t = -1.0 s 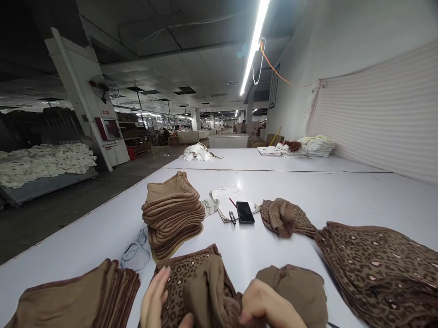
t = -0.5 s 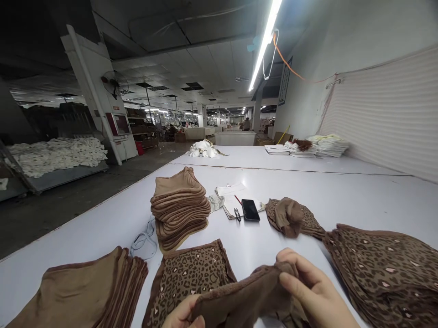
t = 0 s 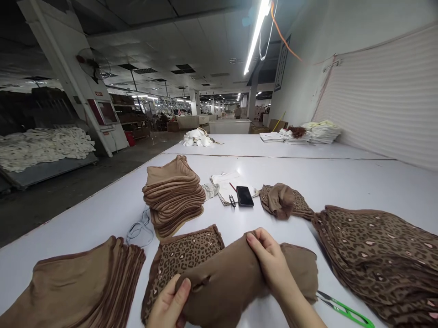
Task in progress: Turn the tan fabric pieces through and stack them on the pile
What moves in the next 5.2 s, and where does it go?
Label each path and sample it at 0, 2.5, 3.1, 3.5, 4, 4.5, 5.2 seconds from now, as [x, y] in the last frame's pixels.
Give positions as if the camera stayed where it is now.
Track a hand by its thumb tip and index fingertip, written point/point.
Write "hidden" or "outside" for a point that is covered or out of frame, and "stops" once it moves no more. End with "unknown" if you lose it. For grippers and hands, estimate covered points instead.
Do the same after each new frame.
tan fabric piece: [222, 284] [204, 277] [179, 243] [183, 264] [186, 283] [188, 280] [201, 280]
left hand: [193, 272]/[195, 266] [185, 286]/[190, 275] [138, 271]/[145, 270] unknown
right hand: [248, 234]/[252, 248] [221, 305]/[225, 308] [229, 249]/[220, 249] unknown

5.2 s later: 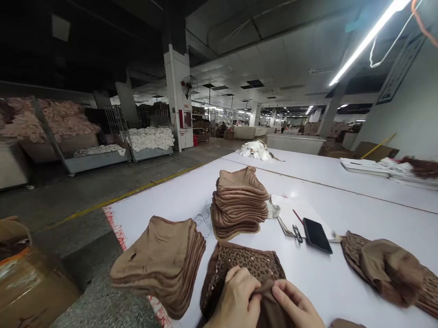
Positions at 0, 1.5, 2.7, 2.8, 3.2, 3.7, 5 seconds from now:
tan fabric piece: [268, 308] [267, 307] [128, 312] [112, 287] [151, 245] [152, 241] [175, 244]
left hand: [250, 295]/[262, 296] [237, 304]/[238, 297] [93, 276]/[108, 267] [87, 251]/[101, 243] [154, 213]/[154, 210] [166, 235]/[170, 220] unknown
right hand: [274, 287]/[271, 288] [288, 283]/[282, 283] unknown

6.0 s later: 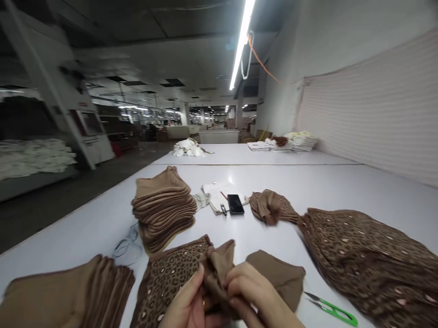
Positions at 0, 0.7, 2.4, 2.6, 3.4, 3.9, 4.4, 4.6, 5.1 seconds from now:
tan fabric piece: [219, 276] [196, 284] [210, 276] [206, 275] [217, 276] [208, 284] [209, 287] [208, 287] [189, 290]
left hand: [207, 265]/[215, 262] [185, 285]/[203, 269] unknown
right hand: [235, 294]/[233, 300] [209, 274]/[210, 288] [228, 244]/[226, 246] [226, 246]/[221, 242] [239, 235]/[245, 247] [234, 238]/[236, 247] [229, 240]/[235, 252] [225, 241]/[231, 254] [212, 249]/[218, 261]

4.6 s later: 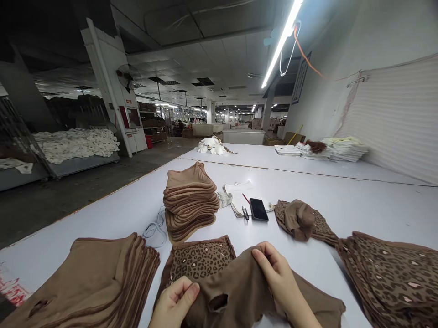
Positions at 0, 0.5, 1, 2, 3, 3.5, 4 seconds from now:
tan fabric piece: [236, 293] [218, 289] [208, 281] [207, 279] [211, 284] [214, 313] [120, 234]
left hand: [197, 281]/[189, 302] [187, 276]/[185, 290] [175, 265]/[173, 287] unknown
right hand: [254, 249]/[258, 264] [237, 253]/[242, 267] [226, 239]/[228, 250] [214, 300]/[213, 314] outside/[211, 305] unknown

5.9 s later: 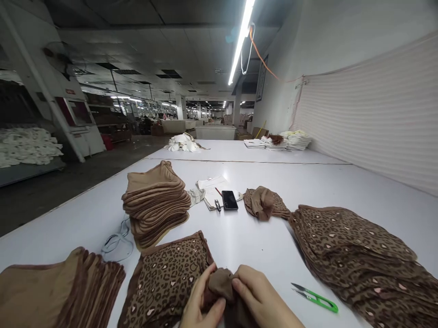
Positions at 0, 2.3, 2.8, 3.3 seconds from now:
tan fabric piece: [228, 293] hidden hidden [190, 305]

